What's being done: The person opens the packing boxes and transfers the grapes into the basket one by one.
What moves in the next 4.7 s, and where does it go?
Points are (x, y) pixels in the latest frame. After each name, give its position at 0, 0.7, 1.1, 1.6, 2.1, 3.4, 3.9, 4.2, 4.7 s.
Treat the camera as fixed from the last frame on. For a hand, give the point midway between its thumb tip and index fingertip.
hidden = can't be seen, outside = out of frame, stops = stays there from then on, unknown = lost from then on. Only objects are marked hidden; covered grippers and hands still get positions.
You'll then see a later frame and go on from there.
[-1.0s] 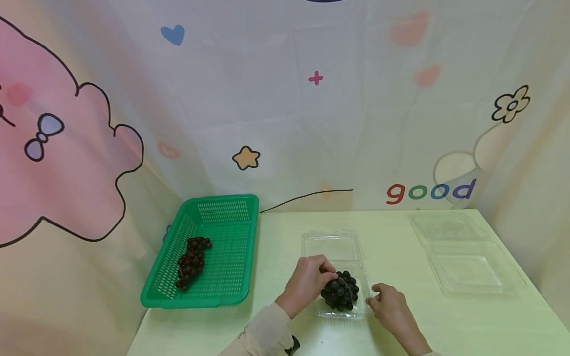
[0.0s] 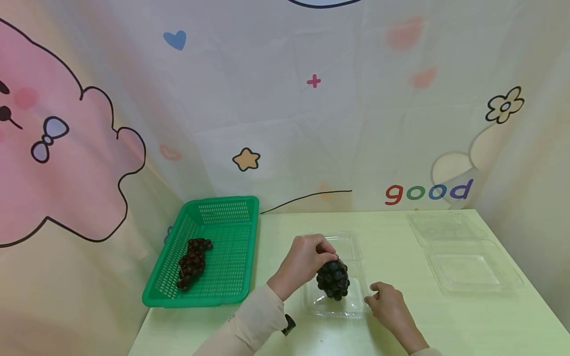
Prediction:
dark purple grape bunch: (333, 279) (326, 267) (317, 260) (298, 248) (284, 238) (239, 215) (230, 211) (224, 211) (219, 212)
left hand: (336, 251) (330, 238) (320, 233) (301, 222) (286, 211) (238, 188) (228, 184) (225, 184) (218, 186)

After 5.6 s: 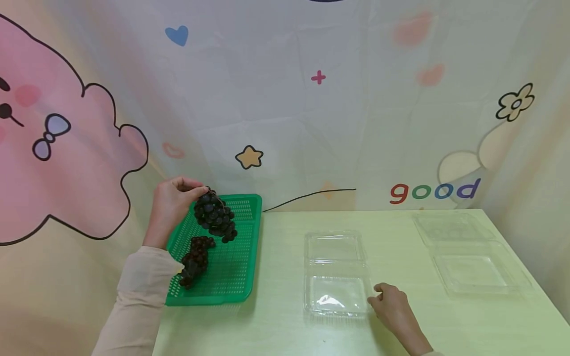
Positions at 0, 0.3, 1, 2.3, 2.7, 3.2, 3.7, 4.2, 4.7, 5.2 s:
dark purple grape bunch: (215, 215) (215, 214) (217, 210) (225, 211) (226, 213) (229, 214) (229, 213) (232, 214) (231, 220) (229, 232)
left hand: (215, 188) (215, 187) (218, 186) (225, 188) (227, 189) (230, 191) (231, 192) (232, 194) (231, 200) (230, 209)

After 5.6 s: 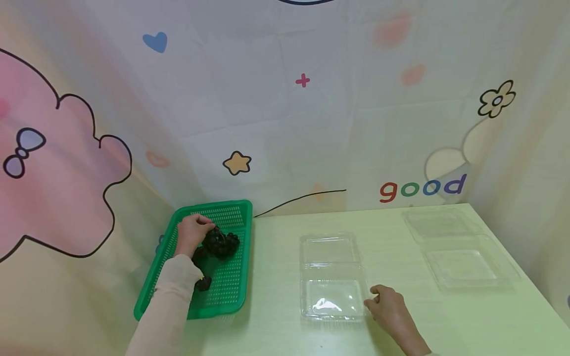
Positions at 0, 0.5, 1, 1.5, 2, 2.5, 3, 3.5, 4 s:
dark purple grape bunch: (220, 243) (221, 250) (223, 256) (224, 259) (225, 261) (225, 261) (225, 262) (225, 264) hidden
left hand: (221, 221) (221, 231) (220, 241) (219, 250) (218, 258) (216, 267) (219, 275) (221, 281) unknown

